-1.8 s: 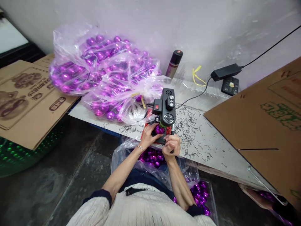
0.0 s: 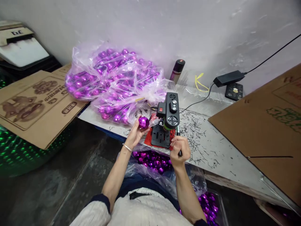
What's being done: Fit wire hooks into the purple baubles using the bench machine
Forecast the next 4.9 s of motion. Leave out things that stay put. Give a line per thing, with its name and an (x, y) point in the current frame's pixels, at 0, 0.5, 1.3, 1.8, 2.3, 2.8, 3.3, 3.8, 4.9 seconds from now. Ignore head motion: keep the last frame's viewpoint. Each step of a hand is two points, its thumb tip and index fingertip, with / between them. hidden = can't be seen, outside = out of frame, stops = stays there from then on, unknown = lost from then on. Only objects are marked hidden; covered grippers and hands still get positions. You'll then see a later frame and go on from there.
purple bauble: (143, 122) (158, 133) (162, 134) (163, 134) (163, 133) (163, 133) hidden hidden hidden
left hand: (138, 119)/(142, 116) (162, 137)/(156, 128) (164, 139)/(160, 128) (165, 140)/(161, 128) (165, 139)/(162, 128) (166, 138)/(162, 127) (149, 162)/(149, 152) (153, 162)/(155, 159) (140, 109)/(138, 106)

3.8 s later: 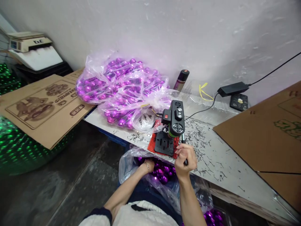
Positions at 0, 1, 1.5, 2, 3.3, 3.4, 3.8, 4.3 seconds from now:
black machine lever handle: (185, 161) (185, 160) (190, 158) (191, 157) (184, 162) stops
purple bauble: hidden (143, 112) (146, 122) (160, 136) (167, 140) stops
left hand: (155, 169)/(157, 167) (145, 114)/(143, 111) (145, 119)/(149, 121) (164, 137)/(159, 131) (170, 145)/(166, 135) stops
right hand: (183, 150)/(176, 156) (182, 150)/(176, 155) (186, 146)/(180, 152) (187, 145)/(181, 152) (181, 154)/(175, 155) stops

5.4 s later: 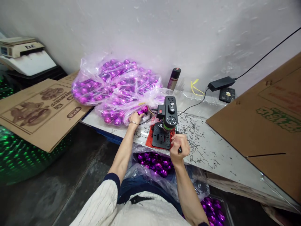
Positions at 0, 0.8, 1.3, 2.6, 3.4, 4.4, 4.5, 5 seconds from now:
purple bauble: (139, 114) (155, 133) (163, 135) (164, 134) hidden hidden hidden hidden
purple bauble: (145, 109) (145, 109) (145, 109) (145, 109) (145, 109) (144, 121) (145, 126) (157, 132)
left hand: (143, 113)/(139, 114) (156, 132)/(152, 127) (165, 139)/(162, 129) (166, 141)/(163, 130) (159, 172)/(159, 158) (144, 121)/(142, 117) (144, 125)/(144, 121) (159, 134)/(155, 127)
right hand: (177, 139)/(171, 144) (177, 139)/(172, 144) (176, 139)/(171, 144) (177, 146)/(170, 148) (178, 139)/(173, 145) stops

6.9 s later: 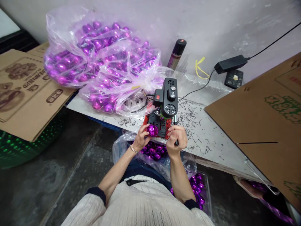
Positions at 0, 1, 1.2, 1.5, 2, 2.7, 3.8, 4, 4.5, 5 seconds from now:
black machine lever handle: (176, 141) (176, 141) (176, 141) (176, 141) (177, 141) (173, 142) (178, 140) (178, 141) (176, 141) (182, 138)
purple bauble: (153, 131) (153, 121) (153, 121) (156, 122) (160, 122) (159, 122) hidden hidden hidden hidden
purple bauble: hidden hidden hidden hidden hidden hidden hidden hidden (137, 101) (148, 120)
left hand: (150, 136)/(148, 134) (153, 122)/(150, 117) (153, 122)/(150, 117) (158, 125)/(153, 117) (161, 128)/(157, 117) (161, 128)/(157, 117) (147, 135)/(149, 129) (135, 97)/(137, 94) (138, 94)/(139, 98) (148, 120)/(145, 115)
right hand: (173, 132)/(167, 136) (173, 131)/(168, 136) (173, 131)/(167, 136) (173, 131)/(167, 136) (174, 132)/(168, 135) (172, 136)/(166, 138) (175, 129)/(168, 136) (175, 130)/(168, 136) (174, 131)/(168, 136) (178, 126)/(172, 133)

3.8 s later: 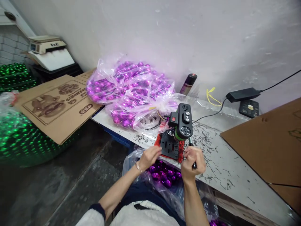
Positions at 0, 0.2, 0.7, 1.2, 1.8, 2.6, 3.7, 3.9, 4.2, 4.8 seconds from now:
purple bauble: hidden hidden (152, 119) (161, 138) (172, 142) (172, 143) hidden hidden hidden hidden
purple bauble: hidden hidden hidden hidden hidden hidden hidden (140, 116) (141, 114) (156, 135)
left hand: (159, 153)/(161, 147) (150, 116)/(153, 113) (154, 114)/(154, 117) (161, 138)/(159, 134) (175, 148)/(170, 137) (175, 149)/(170, 137) (162, 158)/(160, 144) (145, 119)/(146, 114) (143, 118)/(142, 111) (153, 133)/(156, 134)
right hand: (191, 152)/(183, 157) (191, 152)/(183, 158) (190, 153)/(183, 158) (194, 149)/(188, 155) (193, 150)/(186, 154) (187, 159)/(180, 159) (194, 150)/(185, 156) stops

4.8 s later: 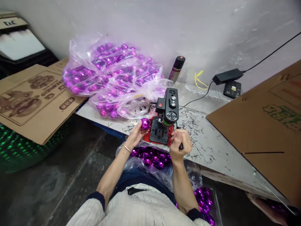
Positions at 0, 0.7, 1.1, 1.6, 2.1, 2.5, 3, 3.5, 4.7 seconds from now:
black machine lever handle: (181, 145) (181, 146) (181, 146) (176, 148) (172, 147) (185, 144) (179, 147) (179, 147) (181, 146)
purple bauble: (146, 124) (163, 130) (162, 129) (161, 130) (162, 130) (159, 144) hidden hidden hidden
purple bauble: hidden hidden hidden hidden hidden hidden hidden (140, 104) (161, 129)
left hand: (142, 122)/(146, 123) (164, 134)/(161, 124) (163, 135)/(160, 124) (163, 136)/(160, 124) (164, 135)/(160, 124) (161, 153)/(159, 138) (138, 102)/(140, 100) (143, 103)/(142, 102) (164, 134)/(160, 123)
right hand: (178, 134)/(171, 140) (177, 135)/(171, 140) (177, 135)/(171, 140) (175, 141)/(168, 143) (172, 143)/(167, 145) (180, 133)/(174, 141) (177, 137)/(171, 143) (176, 137)/(170, 143) (177, 135)/(171, 140)

